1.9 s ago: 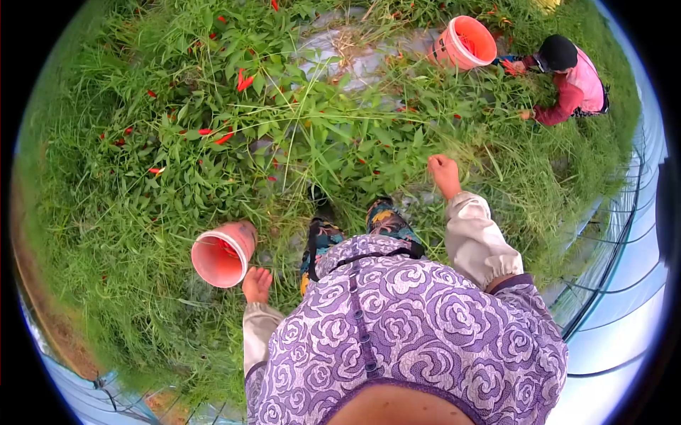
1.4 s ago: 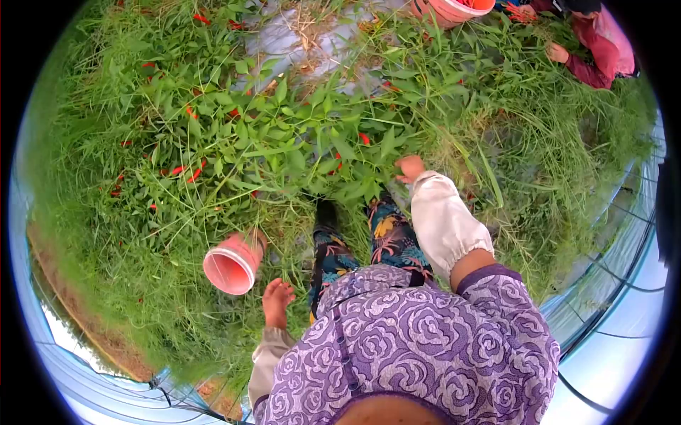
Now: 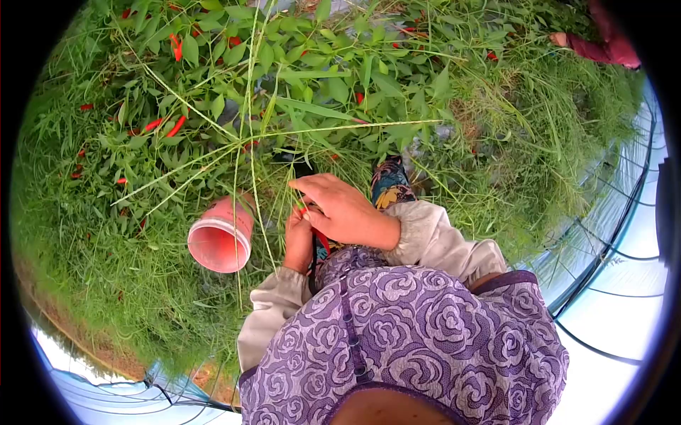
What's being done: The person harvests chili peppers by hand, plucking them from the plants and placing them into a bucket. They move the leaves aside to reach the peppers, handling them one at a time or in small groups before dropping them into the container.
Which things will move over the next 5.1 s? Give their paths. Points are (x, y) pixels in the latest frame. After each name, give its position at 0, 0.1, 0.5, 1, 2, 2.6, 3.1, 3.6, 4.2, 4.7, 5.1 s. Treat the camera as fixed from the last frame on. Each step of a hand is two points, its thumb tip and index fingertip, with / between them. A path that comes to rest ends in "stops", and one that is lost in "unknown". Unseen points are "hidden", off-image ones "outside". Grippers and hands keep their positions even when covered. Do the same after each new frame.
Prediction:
small bunch of red chili peppers: (317, 232) (288, 214) (318, 238) (317, 240) (390, 176) (327, 137) (323, 144) (318, 181) (341, 174) (339, 169) (339, 157)
bunch of red chili peppers: hidden hidden hidden hidden hidden (412, 135) (387, 138) (396, 188) (419, 201) (404, 172) (390, 189)
left hand: (312, 207)/(314, 196) (298, 214)/(299, 202) (306, 212)/(306, 205) (315, 222)/(317, 216) (405, 183)/(403, 157) (342, 138)/(326, 137) (340, 141)/(330, 148) (337, 179)/(330, 179) (360, 163)/(357, 163) (355, 152)/(352, 148) (353, 144)/(352, 142)
right hand: (304, 202)/(296, 175) (319, 267)/(272, 256) (340, 183)/(328, 188) (386, 128)/(388, 127) (380, 145)/(383, 132) (396, 138)/(386, 138) (389, 154)/(385, 150) (359, 179)/(358, 173) (375, 185)/(378, 179) (367, 173)/(363, 159) (380, 192)/(381, 183)

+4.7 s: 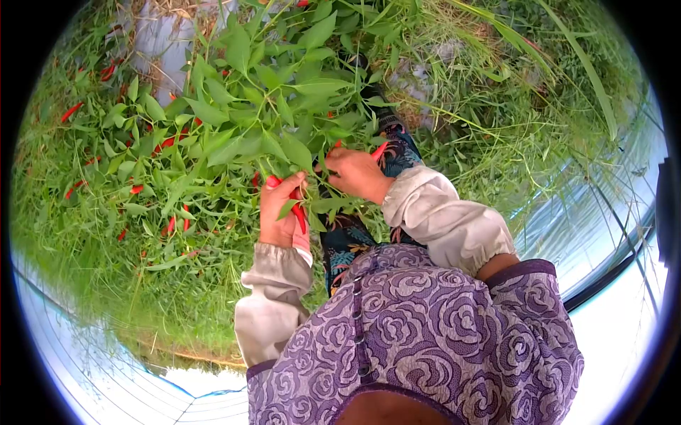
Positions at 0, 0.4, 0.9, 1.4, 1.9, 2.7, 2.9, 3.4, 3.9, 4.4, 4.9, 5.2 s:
small bunch of red chili peppers: (292, 202) (281, 195) (258, 204) (257, 214) (280, 202) (262, 200) (265, 199) (252, 197) (259, 210) (262, 213) (258, 213) (243, 214)
bunch of red chili peppers: (378, 152) (355, 200) (422, 155) (384, 162) (341, 171) (359, 164) (363, 163) (372, 160) (343, 167) (318, 173) (321, 195) (340, 202)
left hand: (300, 171)/(298, 165) (289, 170)/(291, 162) (256, 180)/(261, 186) (261, 196)/(265, 193) (274, 161)/(279, 158) (268, 170)/(270, 167) (274, 168)/(276, 165) (255, 174)/(259, 163) (252, 175)/(256, 161) (248, 174)/(257, 162) (244, 176)/(253, 164) (234, 176)/(245, 168)
right hand: (334, 174)/(322, 161) (345, 206)/(348, 188) (392, 133)/(392, 124) (331, 139)/(323, 134) (287, 180)/(289, 176) (280, 123)/(277, 111) (289, 149)/(281, 135) (344, 137)/(344, 133) (263, 173)/(261, 160) (280, 155)/(275, 147) (286, 188)/(275, 180) (309, 194)/(302, 191)

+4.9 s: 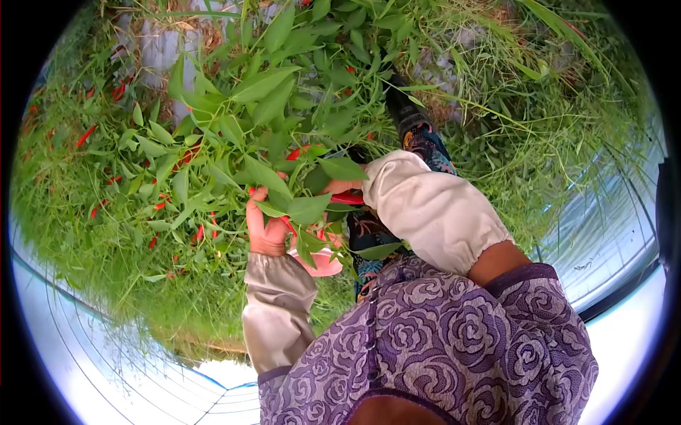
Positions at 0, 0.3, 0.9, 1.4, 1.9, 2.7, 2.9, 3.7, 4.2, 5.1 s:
small bunch of red chili peppers: (283, 220) (268, 221) (296, 187) (284, 198) (292, 200) (328, 242) (325, 250) (324, 288) hidden hidden
bunch of red chili peppers: (347, 198) (366, 206) (370, 233) (404, 171) (391, 202) (370, 253) (352, 267) (329, 288) hidden hidden
left hand: (266, 184)/(274, 171) (256, 184)/(266, 174) (320, 173)/(318, 164) (298, 184)/(296, 172) (306, 183)/(306, 171) (336, 234)/(334, 215) (338, 252)/(328, 223) (309, 284)/(311, 275) (305, 240)/(307, 234) (301, 171)/(295, 158)
right hand: (311, 192)/(299, 184) (334, 198)/(327, 194) (339, 211)/(329, 198) (381, 146)/(376, 134) (322, 188)/(314, 174) (347, 224)/(342, 227) (320, 238)/(320, 239) (343, 216)/(344, 211) (354, 159)/(352, 154) (356, 127)/(350, 116)

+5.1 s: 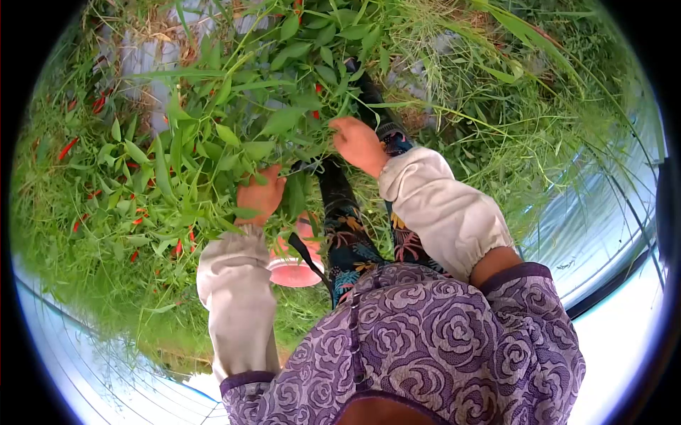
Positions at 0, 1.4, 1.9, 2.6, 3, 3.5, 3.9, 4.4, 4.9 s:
bunch of red and orange chili peppers: hidden (310, 140) (341, 223) (361, 189) (414, 200) hidden hidden hidden (377, 173)
left hand: (284, 177)/(279, 164) (267, 163)/(271, 156) (263, 169)/(264, 158) (269, 166)/(271, 155) (278, 162)/(279, 155) (286, 169)/(269, 153) (296, 160)/(283, 142) (289, 104)/(283, 93) (298, 143)/(295, 123)
right hand: (338, 132)/(333, 122) (292, 181)/(271, 156) (323, 208)/(321, 196) (319, 206)/(314, 194) (355, 196)/(358, 187) (272, 30)/(263, 14) (309, 96)/(303, 67) (287, 178)/(292, 162) (356, 137)/(340, 134)

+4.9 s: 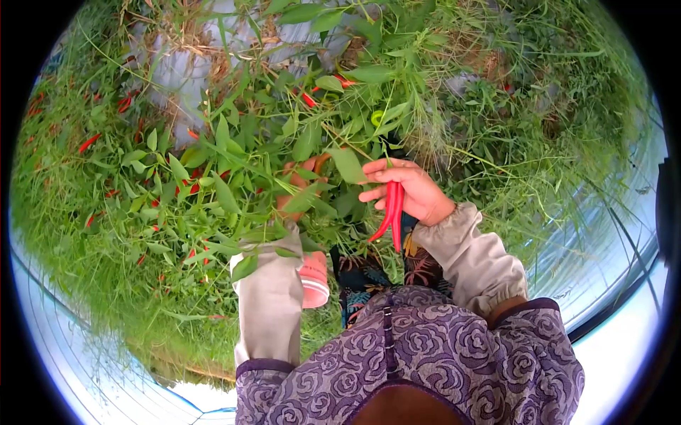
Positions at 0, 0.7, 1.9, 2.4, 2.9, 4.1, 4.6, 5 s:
bunch of red and orange chili peppers: (392, 210) (365, 176) (376, 104) (395, 162) (426, 152) (453, 181) (362, 100) (371, 138)
left hand: (321, 173)/(319, 154) (325, 168)/(325, 152) (298, 165)/(317, 155) (297, 184)/(315, 171) (301, 190)/(310, 179) (335, 201)/(331, 190) (324, 202)/(320, 185) (306, 164)/(316, 141)
right hand: (377, 179)/(363, 173) (363, 143)/(361, 141) (383, 85)/(387, 84) (385, 135)/(382, 134) (404, 182)/(394, 180) (426, 164)/(427, 157) (356, 99)/(356, 95) (362, 152)/(362, 146)

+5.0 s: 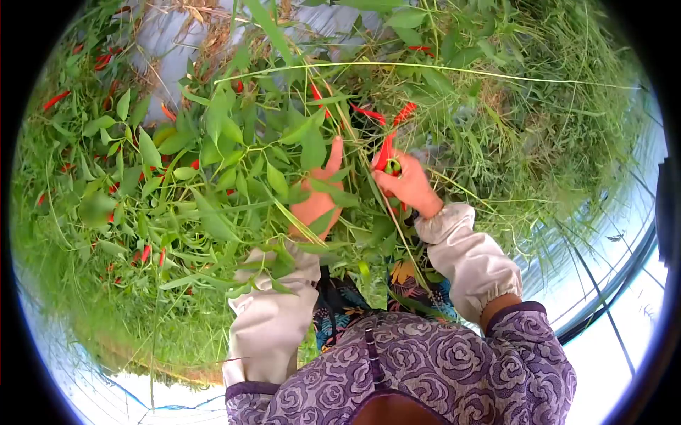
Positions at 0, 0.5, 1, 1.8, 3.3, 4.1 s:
bunch of red and orange chili peppers: (386, 157) (342, 233) (353, 225) (443, 199) (364, 184) (350, 189)
left hand: (307, 172)/(323, 147) (341, 171)/(341, 161) (347, 145)/(359, 118) (314, 213)/(314, 201) stops
right hand: (374, 171)/(375, 164) (346, 238)/(343, 226) (347, 230)/(348, 219) (443, 163)/(439, 168) (355, 170)/(342, 169) (337, 173)/(331, 168)

